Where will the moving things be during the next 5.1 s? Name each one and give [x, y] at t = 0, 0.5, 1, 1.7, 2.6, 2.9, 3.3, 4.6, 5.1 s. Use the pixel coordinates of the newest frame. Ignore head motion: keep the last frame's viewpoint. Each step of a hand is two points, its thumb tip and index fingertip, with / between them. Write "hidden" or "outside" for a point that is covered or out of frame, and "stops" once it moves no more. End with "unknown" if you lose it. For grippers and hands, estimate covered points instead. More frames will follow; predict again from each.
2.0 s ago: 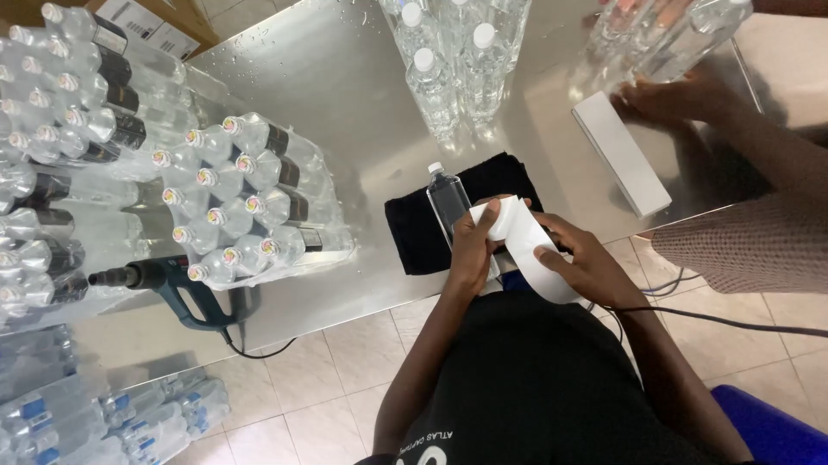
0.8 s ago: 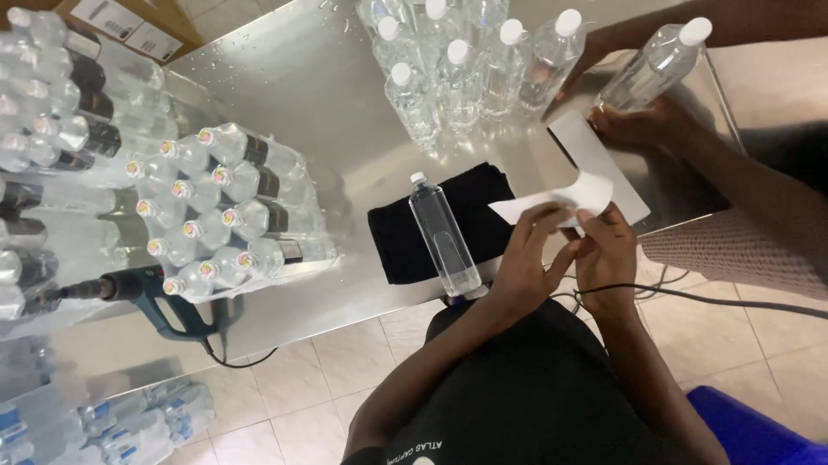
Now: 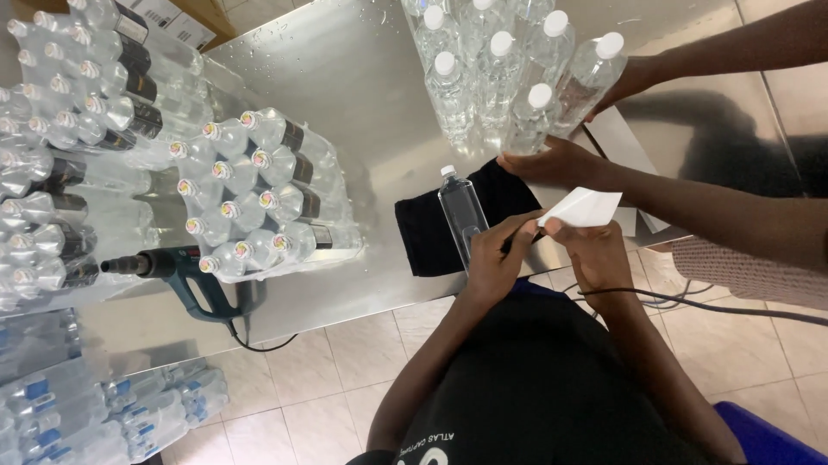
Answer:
black bottle label with white back: [576, 211] [554, 210] [569, 218] [599, 210] [680, 190] [673, 189] [750, 168] [450, 304] [461, 228]
white backing paper piece: hidden [490, 205] [499, 215] [540, 202] [609, 185] [603, 173] stops
left hand: [532, 222]/[543, 205] [466, 205]/[482, 208] [519, 220]/[524, 200] [561, 202]/[568, 211] [641, 199]/[640, 189] [624, 171]/[630, 181] [634, 201]/[589, 191] [424, 294]/[451, 254] [461, 240]/[459, 228]
right hand: [549, 222]/[553, 206] [603, 214]/[563, 187] [594, 211]/[576, 244] [616, 212]/[614, 200] [677, 179]/[667, 186] [680, 188]/[673, 184] [698, 215]/[735, 171] [470, 288]/[478, 282] [498, 216]/[514, 196]

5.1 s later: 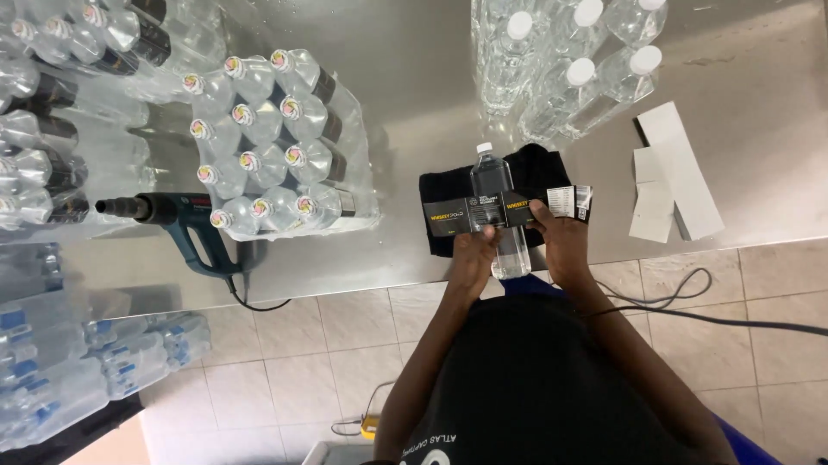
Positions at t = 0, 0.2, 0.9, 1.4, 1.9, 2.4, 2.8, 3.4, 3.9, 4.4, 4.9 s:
clear water bottle with white cap: [499, 214] [499, 214] [499, 214] [498, 219] [483, 208] [462, 196] [449, 207] [461, 208] [559, 228] [497, 301] [450, 337]
black bottle label with white back: [494, 212] [495, 196] [495, 178] [493, 182] [479, 193] [451, 212] [450, 236] [459, 232] [544, 224] [518, 295] [363, 295]
left hand: [497, 225]/[496, 212] [482, 197]/[462, 199] [473, 186]/[460, 190] [480, 186]/[469, 193] [450, 187]/[458, 185] [424, 220]/[428, 180] [406, 193]/[423, 205] [401, 179]/[407, 201] [451, 240]/[406, 198] [540, 364]/[500, 303] [464, 359]/[457, 295]
right hand: [534, 204]/[550, 184] [518, 191]/[529, 189] [508, 169]/[524, 170] [503, 175]/[516, 177] [496, 184]/[517, 164] [427, 274]/[495, 210] [418, 250]/[518, 158] [443, 262]/[510, 150] [512, 267]/[486, 219] [488, 281]/[485, 216] [445, 337]/[414, 279]

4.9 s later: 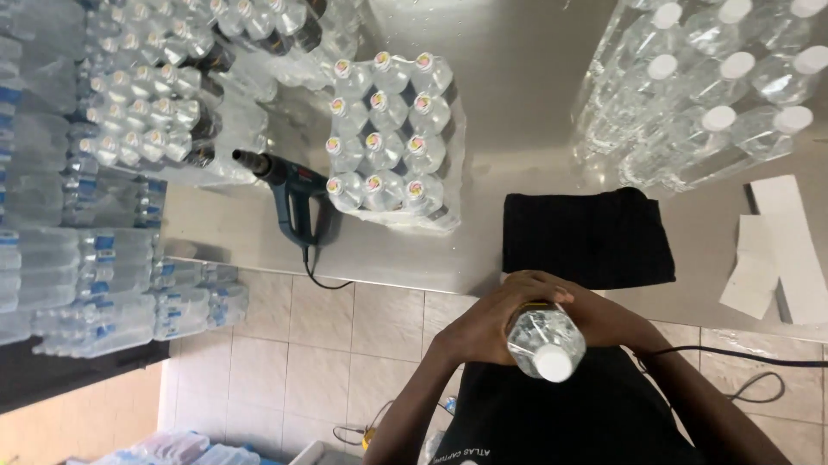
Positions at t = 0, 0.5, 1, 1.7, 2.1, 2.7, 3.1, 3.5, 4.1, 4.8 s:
clear water bottle with white cap: [543, 338] [379, 272] [375, 221] [352, 114] [379, 187] [360, 183] [359, 186] [367, 186] stops
black bottle label with white back: [462, 279] [375, 271] [371, 217] [352, 111] [385, 190] [357, 179] [356, 182] [365, 182] stops
shrink-wrapped pack of labelled bottles: [392, 139] [392, 139] [396, 130] [395, 42] [398, 6] stops
clear water bottle with white cap: [679, 149] [679, 149] [679, 149] [679, 149] [679, 149] [679, 149] [679, 149] [679, 149] [646, 166] [600, 251]
black bottle label with white back: hidden hidden hidden hidden hidden hidden [765, 247] [760, 240] [794, 233] [816, 255]
left hand: [551, 365]/[560, 299] [405, 263]/[365, 249] [403, 219]/[361, 209] [376, 113]/[346, 102] [404, 201]/[376, 177] [369, 182]/[322, 163] [377, 184]/[314, 180] [503, 231]/[482, 211] [661, 177]/[613, 139] [562, 225]/[514, 207]
right hand: [525, 344]/[502, 281] [434, 241]/[479, 185] [433, 218]/[466, 194] [413, 92]/[451, 76] [518, 181]/[514, 170] [737, 259]/[757, 241] [769, 235]/[782, 234] [782, 247]/[796, 239] [800, 250]/[817, 241] [583, 275]/[604, 255]

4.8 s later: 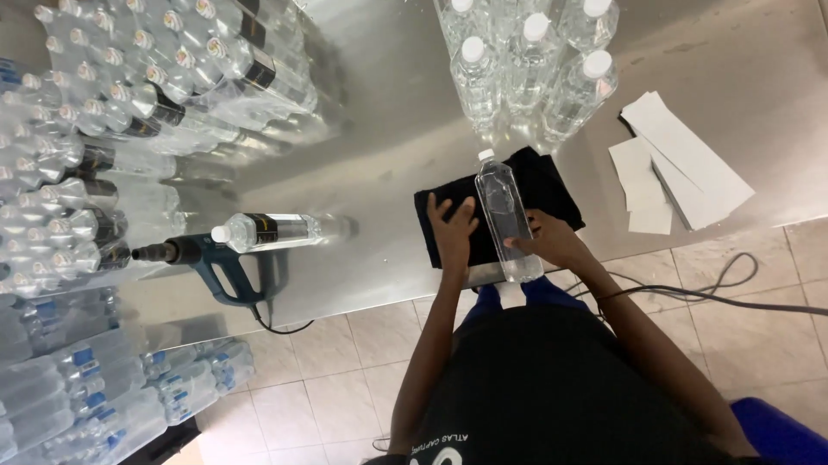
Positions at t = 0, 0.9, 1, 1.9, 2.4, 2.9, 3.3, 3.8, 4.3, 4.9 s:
black bottle label with white back: [696, 152] [696, 152] [696, 152] [696, 152] [696, 152] [696, 152] [687, 148] [627, 166] [551, 240] [528, 241]
left hand: [473, 201]/[430, 196] [492, 211]/[486, 193] [497, 209]/[488, 180] [496, 205]/[487, 176] [470, 193]/[472, 177] [442, 216]/[436, 206] [425, 233]/[420, 226] [448, 221]/[453, 208] [527, 247]/[531, 217] [525, 245]/[519, 214]
right hand: [504, 244]/[523, 215] [513, 212]/[510, 206] [510, 203]/[508, 183] [494, 170]/[504, 157] [505, 186]/[515, 170] [556, 208]/[568, 182] [681, 180]/[689, 165] [657, 189]/[647, 180] [588, 237]/[562, 233] [521, 246]/[529, 206]

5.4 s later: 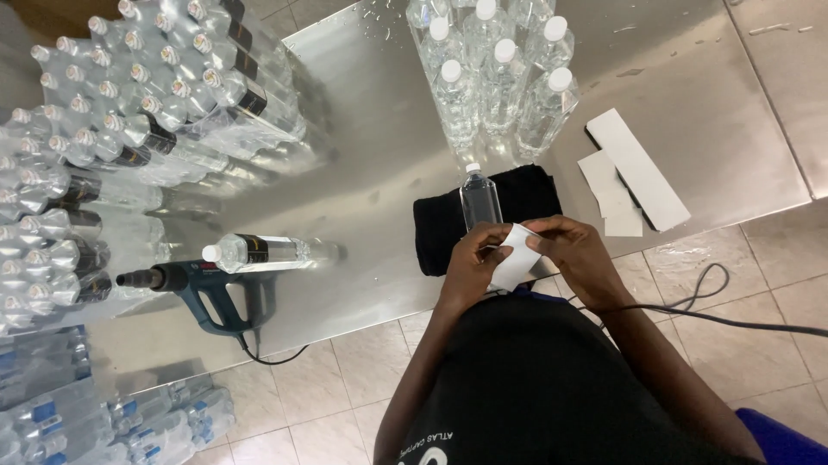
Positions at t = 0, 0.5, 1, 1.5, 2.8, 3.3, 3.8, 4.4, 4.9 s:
black bottle label with white back: [516, 256] [551, 243] [554, 264] [541, 243] [546, 239] [560, 235] [551, 236] [558, 237] [564, 235]
white backing paper piece: hidden [576, 214] [574, 240] [577, 195] [571, 200] [549, 153] [565, 195] [575, 190] [583, 186]
left hand: [513, 246]/[511, 228] [519, 282]/[531, 247] [541, 301]/[552, 215] [522, 276]/[522, 216] [512, 272]/[514, 229] [535, 234]/[544, 213] [538, 224]/[538, 216] [541, 232]/[538, 216] [536, 243]/[540, 219]
right hand: [528, 240]/[527, 229] [589, 206]/[590, 202] [642, 198]/[563, 199] [573, 237]/[545, 226] [554, 218]/[542, 222] [554, 173]/[548, 184] [567, 221]/[554, 215] [565, 223]/[552, 222] [560, 218]/[555, 206]

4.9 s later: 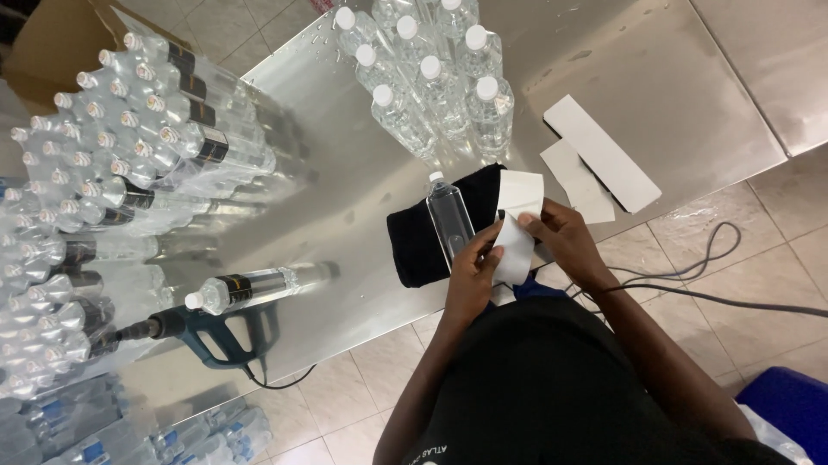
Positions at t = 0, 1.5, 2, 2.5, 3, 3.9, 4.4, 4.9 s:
black bottle label with white back: [516, 240] [503, 219] [517, 205] [508, 208] [540, 198] [714, 168] [484, 215] [458, 246]
white backing paper piece: [521, 192] [544, 180] stops
white backing paper piece: hidden hidden hidden [460, 216] [514, 205] [552, 162] [551, 143] [551, 143]
left hand: [500, 247]/[502, 222] [433, 225]/[425, 212] [506, 254]/[481, 223] [443, 222]/[451, 218] [451, 220]/[482, 202] [569, 175]/[536, 177] [494, 223]/[492, 212] [446, 249]/[437, 233]
right hand: [523, 218]/[517, 205] [524, 214]/[516, 218] [520, 219]/[517, 210] [576, 196]/[504, 199] [536, 210]/[531, 201] [654, 204]/[716, 164] [530, 231]/[510, 211] [488, 285]/[474, 273]

